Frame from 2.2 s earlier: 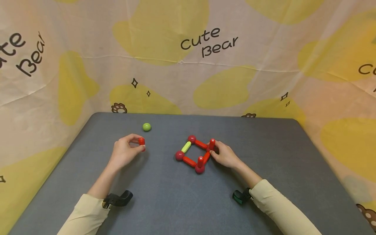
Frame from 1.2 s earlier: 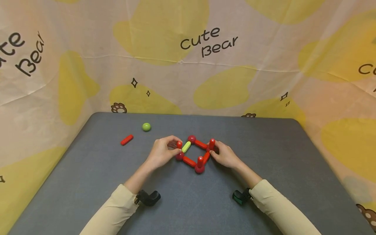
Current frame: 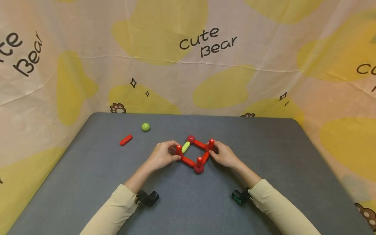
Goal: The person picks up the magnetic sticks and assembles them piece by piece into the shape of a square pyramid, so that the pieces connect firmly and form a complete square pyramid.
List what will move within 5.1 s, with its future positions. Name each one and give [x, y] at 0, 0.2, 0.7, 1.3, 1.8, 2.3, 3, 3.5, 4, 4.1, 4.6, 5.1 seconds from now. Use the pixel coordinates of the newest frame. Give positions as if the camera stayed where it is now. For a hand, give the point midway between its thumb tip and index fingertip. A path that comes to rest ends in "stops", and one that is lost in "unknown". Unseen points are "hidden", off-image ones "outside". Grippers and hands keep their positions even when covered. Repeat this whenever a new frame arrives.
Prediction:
red magnetic stick: [179, 150] [179, 151] [182, 155] [186, 159] [186, 158] [186, 158] [186, 160] [193, 162] [199, 162] stops
red magnetic stick: [199, 162] [199, 162] [206, 159] [211, 157] [210, 157] [210, 157] [211, 157] [213, 152] [213, 146] stops
red magnetic stick: [211, 144] [211, 144] [208, 139] [206, 136] [206, 137] [206, 137] [206, 137] [201, 134] [195, 134] stops
left hand: [178, 153] [178, 155] [180, 161] [183, 165] [176, 152] [179, 143] [182, 143] [180, 148] [180, 154] [179, 155] [177, 153] [155, 137]
right hand: [206, 149] [206, 149] [206, 145] [205, 141] [210, 147] [211, 156] [204, 157] [206, 154] [207, 151] stops

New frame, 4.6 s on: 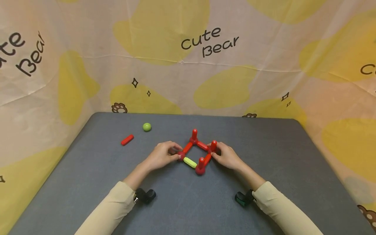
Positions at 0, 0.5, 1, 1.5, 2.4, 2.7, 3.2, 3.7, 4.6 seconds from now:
red magnetic stick: [128, 140] [128, 140] [128, 139] [128, 138] [128, 138] [131, 136] [143, 134] [165, 139] [180, 148]
left hand: [179, 153] [156, 137] [132, 129] [125, 134] [127, 138] [130, 136] [144, 134] [165, 141] [181, 149]

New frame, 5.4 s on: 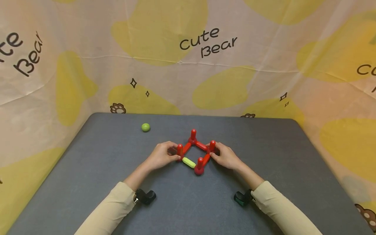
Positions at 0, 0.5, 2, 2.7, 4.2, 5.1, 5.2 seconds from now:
red magnetic stick: [200, 163] [204, 161] [210, 157] [209, 157] [203, 153] stops
red magnetic stick: [180, 149] [180, 153] [185, 156] [185, 156] [189, 152] stops
red magnetic stick: [213, 146] [211, 143] [208, 137] stops
red magnetic stick: [193, 134] [190, 135] [186, 136] stops
left hand: [178, 154] [179, 160] [182, 157] [185, 157] [189, 152] [185, 147] [183, 144]
right hand: [206, 150] [207, 148] [210, 150] [205, 157] [199, 153] [205, 147] [208, 143]

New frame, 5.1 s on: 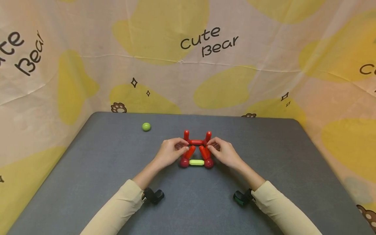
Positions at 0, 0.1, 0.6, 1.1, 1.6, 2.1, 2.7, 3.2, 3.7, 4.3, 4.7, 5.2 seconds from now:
red magnetic stick: [209, 136] [209, 136] [209, 136] [208, 137] [205, 139] stops
red magnetic stick: [186, 135] [186, 135] [186, 135] [186, 135] [191, 139] stops
left hand: [186, 147] [183, 143] [184, 135] [186, 135] [190, 140] [191, 141] [190, 142] [190, 142] [191, 141] [190, 142] [181, 137] [160, 122]
right hand: [206, 146] [209, 142] [206, 134] [204, 136] [200, 141] [200, 142] [199, 143] [209, 138] [208, 143] stops

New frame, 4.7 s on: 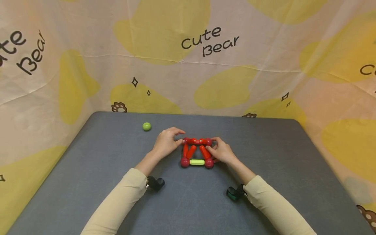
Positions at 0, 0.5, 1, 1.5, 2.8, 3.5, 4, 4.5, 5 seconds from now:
green magnetic ball: [147, 126] [147, 126] [147, 126] [147, 125] [166, 124] [188, 133] [197, 138] [197, 140] [198, 142]
left hand: [182, 137] [161, 122] [148, 121] [147, 123] [166, 124] [188, 133] [197, 139] stops

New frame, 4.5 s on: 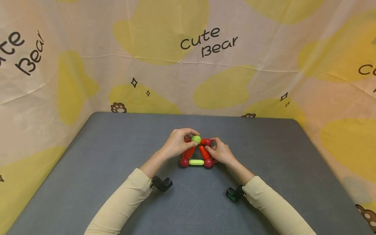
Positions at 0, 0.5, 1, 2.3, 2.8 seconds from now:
left hand: [196, 141] [198, 142] [198, 144] [185, 149] [182, 157]
right hand: [206, 145] [206, 145] [206, 145] [207, 150] [206, 157]

